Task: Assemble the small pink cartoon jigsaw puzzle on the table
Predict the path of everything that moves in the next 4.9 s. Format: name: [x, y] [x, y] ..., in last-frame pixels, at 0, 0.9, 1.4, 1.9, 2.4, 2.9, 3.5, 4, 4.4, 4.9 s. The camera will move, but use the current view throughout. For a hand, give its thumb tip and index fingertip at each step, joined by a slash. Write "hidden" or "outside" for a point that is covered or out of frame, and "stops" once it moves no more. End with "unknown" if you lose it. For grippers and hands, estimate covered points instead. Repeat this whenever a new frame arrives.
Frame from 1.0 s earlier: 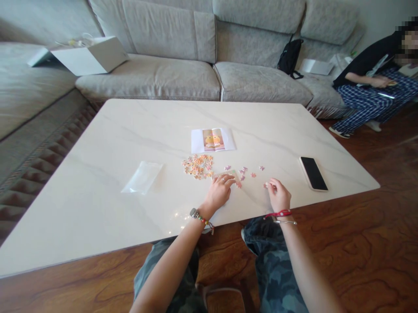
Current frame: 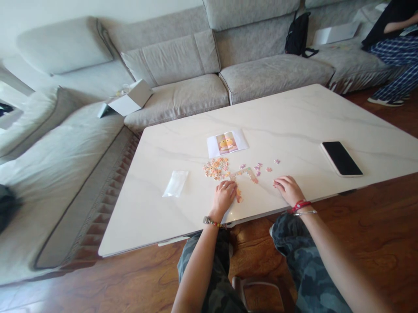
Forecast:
left hand: [236, 190]/[238, 186] [250, 183]/[254, 179] [257, 185]/[261, 182] [257, 184]/[260, 183] [255, 185]/[259, 183] [244, 184]/[247, 181] [240, 189]/[241, 182] [243, 188]/[245, 182] [243, 188]/[245, 182] [238, 189]/[240, 184]
right hand: [275, 185]/[274, 185] [275, 182]/[271, 174] [274, 179]/[268, 178] [276, 177]/[272, 176] [279, 175]/[278, 174] [279, 176]/[280, 176] [277, 180]/[275, 180] [277, 179]/[276, 182] [274, 183]/[274, 186] [274, 183]/[273, 186]

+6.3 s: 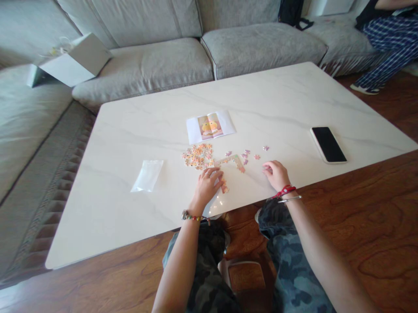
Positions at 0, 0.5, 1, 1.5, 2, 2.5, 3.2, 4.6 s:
dark pink puzzle piece: [273, 174] [273, 174] [269, 177] [229, 194] [226, 195] stops
pink puzzle piece: [265, 167] [282, 172] stops
right hand: [264, 171]/[263, 169] [286, 169]/[284, 166] [270, 179]/[269, 179] [229, 195]/[234, 192] [228, 198]/[227, 199] stops

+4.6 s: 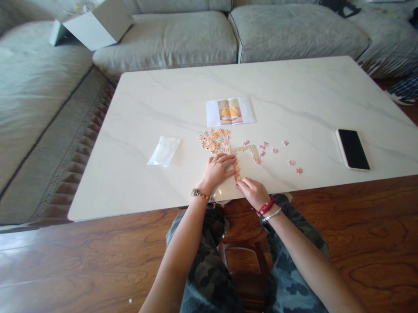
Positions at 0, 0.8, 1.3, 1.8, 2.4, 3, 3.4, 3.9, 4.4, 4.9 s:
dark pink puzzle piece: [237, 183] [276, 171] stops
pink and white puzzle piece: [292, 163] [292, 163] [292, 163] [291, 162] [285, 161] [243, 176] [239, 179] [240, 178] [298, 165] [301, 165]
left hand: [234, 170]/[237, 160] [233, 171]/[236, 160] [266, 171]/[269, 165] [279, 174]/[283, 170] [276, 181]/[283, 177] [236, 179]/[236, 174] [236, 179]/[237, 174] [235, 176]/[237, 173] [250, 172]/[250, 167] [268, 173]/[270, 172]
right hand: [239, 186]/[237, 188] [279, 172]/[274, 172] [304, 168]/[304, 164] [291, 166]/[292, 161] [284, 164]/[282, 159] [247, 180]/[242, 176] [241, 181]/[240, 182] [241, 183]/[240, 183] [300, 164]/[300, 166] [277, 172]/[278, 170]

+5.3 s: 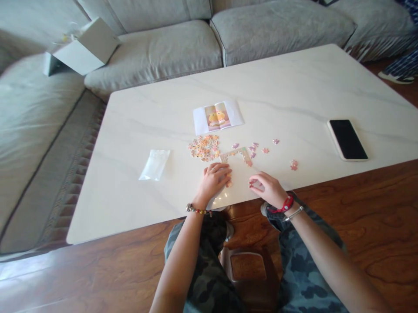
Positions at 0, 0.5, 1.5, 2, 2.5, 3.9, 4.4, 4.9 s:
dark pink puzzle piece: [251, 183] [240, 187] [242, 181] [276, 165] stops
pink and white puzzle piece: [295, 163] [295, 163] [295, 163] [294, 164] [293, 166] [259, 169] [253, 169] [252, 168]
left hand: [229, 177]/[231, 172] [228, 178]/[230, 169] [228, 178]/[230, 170] [231, 181]/[230, 165] [236, 171]/[235, 155] [230, 166]/[231, 155] stops
right hand: [253, 187]/[249, 183] [244, 189]/[242, 190] [248, 183]/[247, 181] [280, 162]/[279, 155] [285, 166]/[286, 160] [261, 170]/[261, 171] [254, 172]/[255, 172] [255, 170]/[255, 172]

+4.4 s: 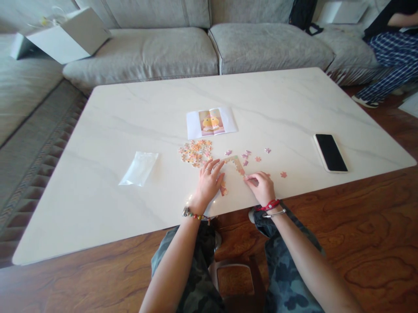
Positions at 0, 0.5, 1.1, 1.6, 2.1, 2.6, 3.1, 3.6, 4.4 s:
pink and white puzzle piece: [246, 177] [245, 176] [281, 171] [288, 167] stops
pink puzzle piece: [283, 175] [283, 175] [283, 175] [281, 176] [243, 177] [245, 174] [285, 170] [283, 175] [283, 175]
left hand: [222, 174]/[224, 163] [222, 174]/[224, 162] [230, 175]/[232, 164] [231, 175]/[234, 165] [233, 176]/[238, 168] [234, 177]/[239, 171] [230, 176]/[235, 169] [234, 176]/[239, 170] [217, 179]/[221, 172]
right hand: [246, 180]/[247, 181] [247, 179]/[247, 181] [284, 172]/[285, 172] [281, 176]/[283, 173] [244, 179]/[244, 178] [249, 177]/[248, 173] [286, 172]/[286, 171] [256, 161]/[256, 162] [267, 164]/[265, 162]

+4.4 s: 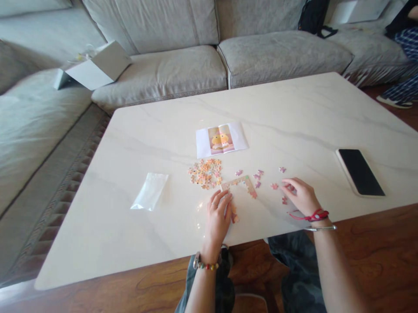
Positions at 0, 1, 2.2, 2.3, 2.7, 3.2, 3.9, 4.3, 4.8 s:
dark pink puzzle piece: [285, 200] [253, 219] [243, 223] [242, 224] [239, 224] [233, 226] [234, 222] [247, 214] [298, 198]
pink puzzle piece: [302, 198] [302, 198] [302, 198] [302, 198] [302, 198] [302, 198] [302, 198] [302, 198] [280, 208]
left hand: [228, 204]/[232, 196] [226, 213]/[229, 204] [225, 213]/[225, 197] [224, 213]/[223, 197] [222, 212]/[224, 196] [227, 214]/[229, 201] unknown
right hand: [283, 187]/[281, 183] [255, 217]/[252, 219] [248, 220]/[247, 220] [246, 220]/[244, 222] [244, 225]/[243, 222] [239, 227]/[237, 223] [243, 223]/[239, 215] [256, 215]/[255, 213] [300, 200]/[300, 196]

